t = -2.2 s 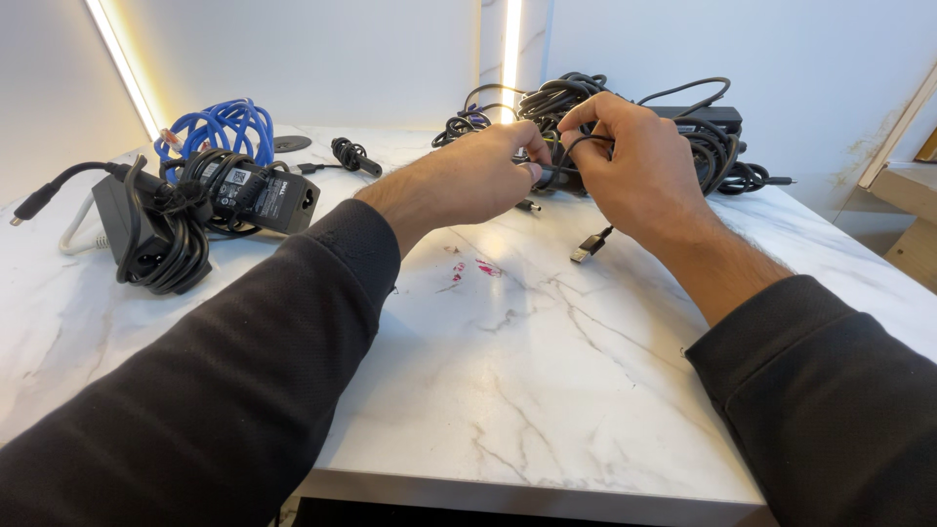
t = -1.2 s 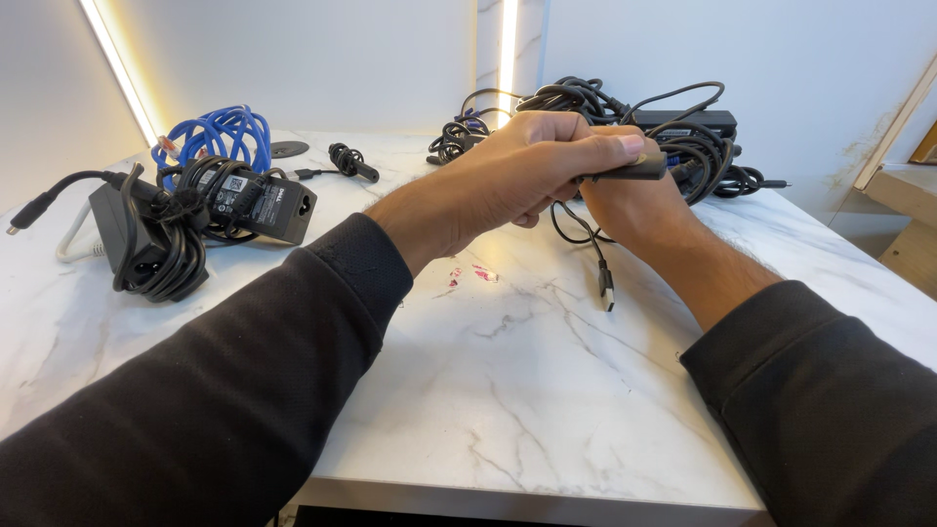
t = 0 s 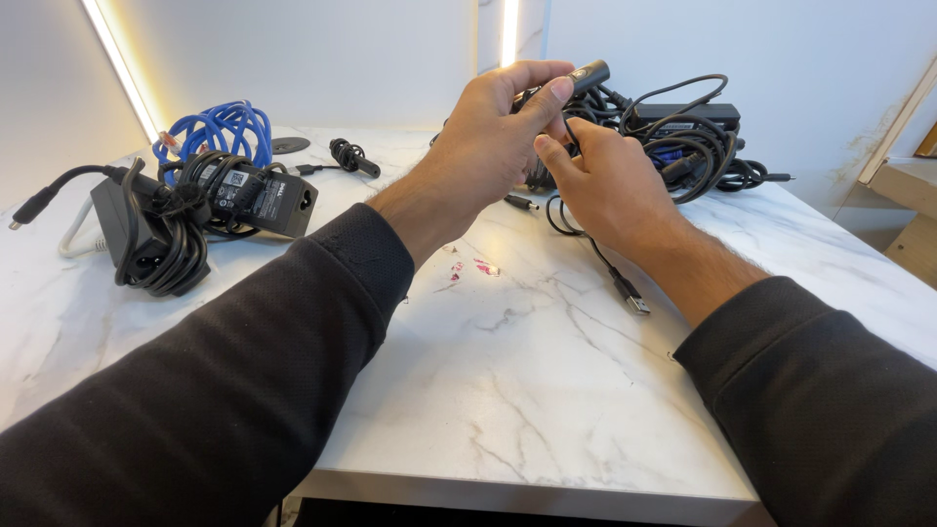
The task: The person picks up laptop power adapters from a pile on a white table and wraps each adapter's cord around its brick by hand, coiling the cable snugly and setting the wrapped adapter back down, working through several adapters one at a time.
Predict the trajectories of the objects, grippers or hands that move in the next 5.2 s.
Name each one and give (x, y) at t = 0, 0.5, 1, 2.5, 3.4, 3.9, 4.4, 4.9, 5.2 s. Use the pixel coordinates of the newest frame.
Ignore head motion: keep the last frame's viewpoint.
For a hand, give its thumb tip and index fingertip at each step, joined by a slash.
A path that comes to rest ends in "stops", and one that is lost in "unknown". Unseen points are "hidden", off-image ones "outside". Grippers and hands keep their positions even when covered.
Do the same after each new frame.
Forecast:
black USB cable with slim adapter: (564, 91) (499, 88) (524, 178) (556, 145) (544, 128) (533, 103) (500, 148) (544, 165) (553, 153)
left hand: (560, 89)/(568, 77) (493, 88)/(486, 74) (506, 193)/(509, 176) (558, 159)/(569, 138) (540, 120)/(533, 139) (524, 110)/(525, 117) (492, 160)/(482, 143) (531, 192)/(523, 188) (563, 159)/(535, 161)
right hand: (540, 143)/(558, 164) (527, 146)/(544, 171) (528, 166)/(536, 169) (552, 146)/(546, 156) (532, 150)/(543, 176) (531, 141)/(538, 186) (530, 163)/(536, 177) (540, 146)/(547, 170) (556, 127)/(557, 148)

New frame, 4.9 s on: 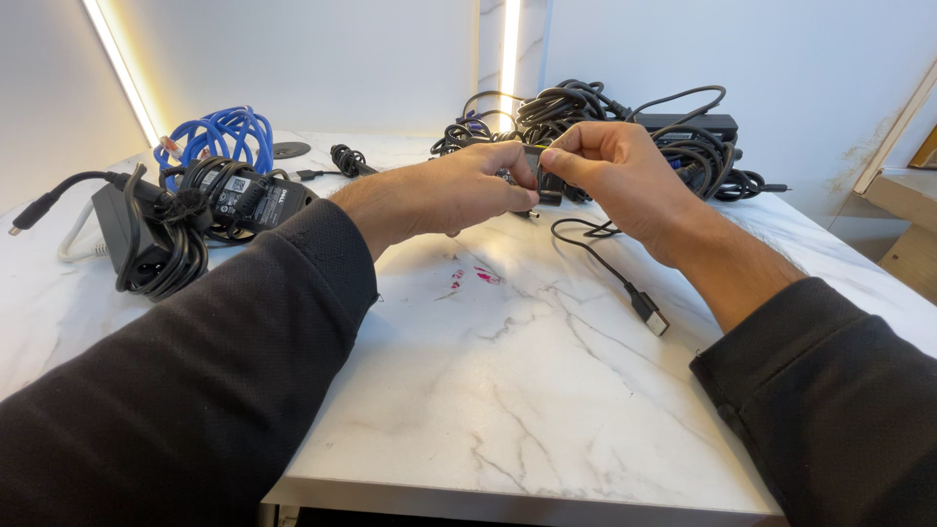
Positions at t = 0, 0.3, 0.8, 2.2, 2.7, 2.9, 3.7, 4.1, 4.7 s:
black USB cable with slim adapter: (545, 173) (554, 161) (555, 154) (483, 129) (512, 166) (534, 176) (544, 135) (514, 105) (486, 139)
left hand: (531, 200)/(524, 195) (564, 167)/(536, 169) (538, 142)/(532, 141) (481, 132)/(468, 122) (493, 185)/(495, 173) (530, 194)/(535, 181) (529, 129)/(538, 123) (506, 107)/(518, 96) (484, 146)/(479, 129)
right hand: (541, 154)/(548, 178) (557, 136)/(558, 157) (556, 129)/(563, 144) (535, 161)/(520, 175) (544, 152)/(540, 171) (548, 147)/(554, 167) (554, 137)/(545, 168) (542, 155)/(513, 166) (521, 175)/(503, 170)

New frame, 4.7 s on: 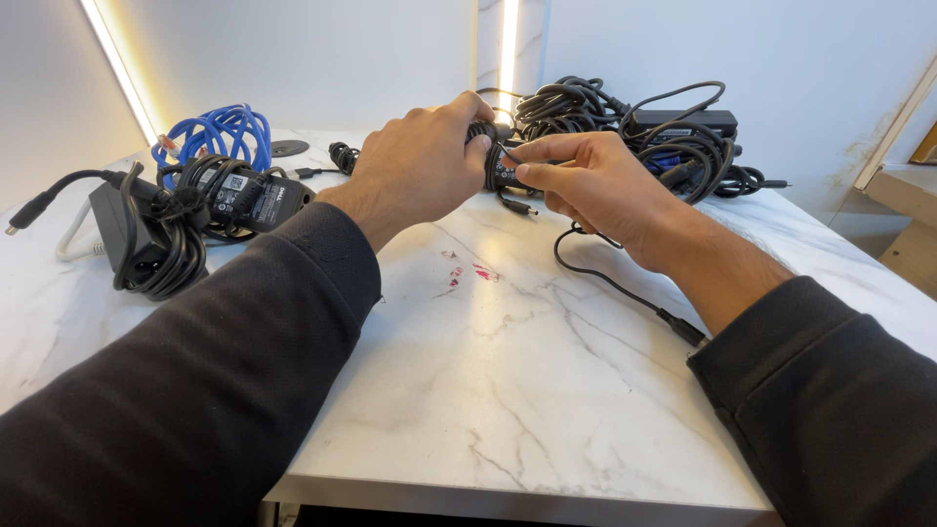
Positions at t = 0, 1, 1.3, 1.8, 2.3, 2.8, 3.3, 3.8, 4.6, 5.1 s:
black USB cable with slim adapter: (483, 136) (536, 144) (539, 150) (541, 146) (545, 108) (511, 96) (488, 103) (486, 133) (536, 151) (507, 105)
left hand: (482, 144)/(477, 127) (516, 149)/(521, 127) (518, 145)/(520, 120) (520, 132)/(530, 120) (525, 103)/(537, 87) (504, 102)/(503, 89) (485, 109)/(477, 93) (480, 139)/(473, 120) (549, 137)/(515, 165) (485, 81)/(489, 106)
right hand: (519, 172)/(501, 168) (559, 121)/(567, 135) (554, 121)/(562, 140) (550, 130)/(554, 148) (541, 129)/(527, 154) (528, 152)/(507, 169) (512, 163)/(494, 175) (510, 184)/(511, 187) (538, 126)/(544, 147) (623, 164)/(603, 91)

